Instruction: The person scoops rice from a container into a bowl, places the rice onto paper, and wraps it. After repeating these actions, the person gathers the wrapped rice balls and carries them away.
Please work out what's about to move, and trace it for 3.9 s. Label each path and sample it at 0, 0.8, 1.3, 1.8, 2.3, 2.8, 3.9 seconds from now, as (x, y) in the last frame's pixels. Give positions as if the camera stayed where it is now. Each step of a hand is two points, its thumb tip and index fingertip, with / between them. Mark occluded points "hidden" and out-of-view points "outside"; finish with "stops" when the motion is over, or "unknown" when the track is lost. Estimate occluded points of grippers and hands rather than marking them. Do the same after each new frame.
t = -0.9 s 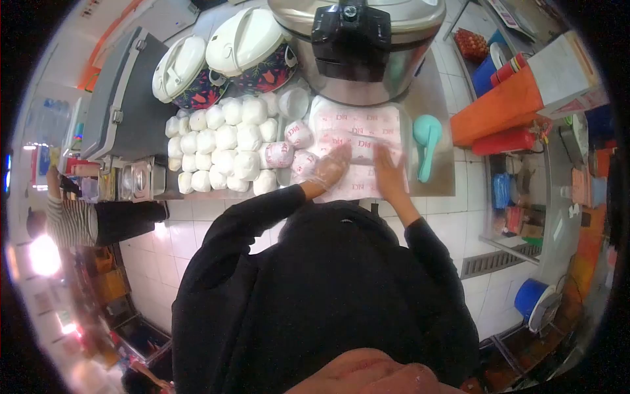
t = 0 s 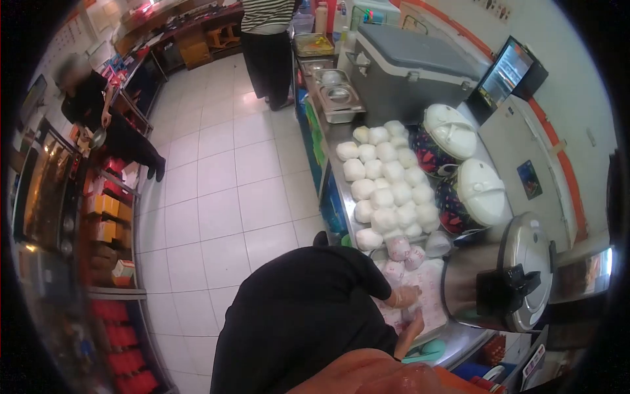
paper-wrapped rice ball: (408, 308) (413, 266) (302, 206) (289, 199) (336, 227) (339, 231) (369, 254)
paper-wrapped rice ball: (394, 271) (394, 271) (394, 271) (394, 268) (309, 247) (318, 254) (336, 270)
paper-wrapped rice ball: (398, 248) (398, 248) (398, 248) (398, 248) (398, 248) (380, 265) (350, 283)
left hand: (409, 303)/(411, 298) (414, 270)/(416, 252) (296, 181)/(325, 199) (286, 174)/(306, 184) (340, 210)/(356, 229) (337, 219)/(360, 231) (370, 256)/(396, 260)
right hand: (416, 309)/(416, 309) (416, 260)/(423, 253) (296, 200)/(318, 191) (385, 269)/(406, 266) (316, 262)/(315, 229) (369, 270)/(385, 251) (360, 277)/(364, 265)

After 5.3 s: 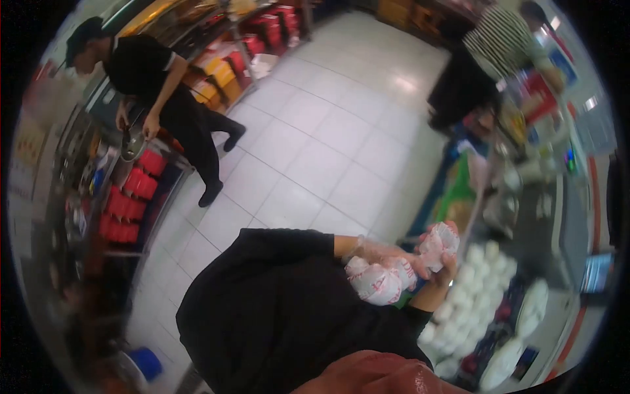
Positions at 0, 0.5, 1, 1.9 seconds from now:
paper-wrapped rice ball: (400, 272) outside outside outside
paper-wrapped rice ball: (358, 270) outside hidden hidden
paper-wrapped rice ball: (379, 285) outside hidden outside
paper-wrapped rice ball: (438, 245) (488, 374) hidden outside
left hand: (399, 356)/(427, 344) outside/(443, 377) outside outside/(429, 388)
right hand: (457, 326)/(462, 279) (488, 380)/(488, 345) unknown

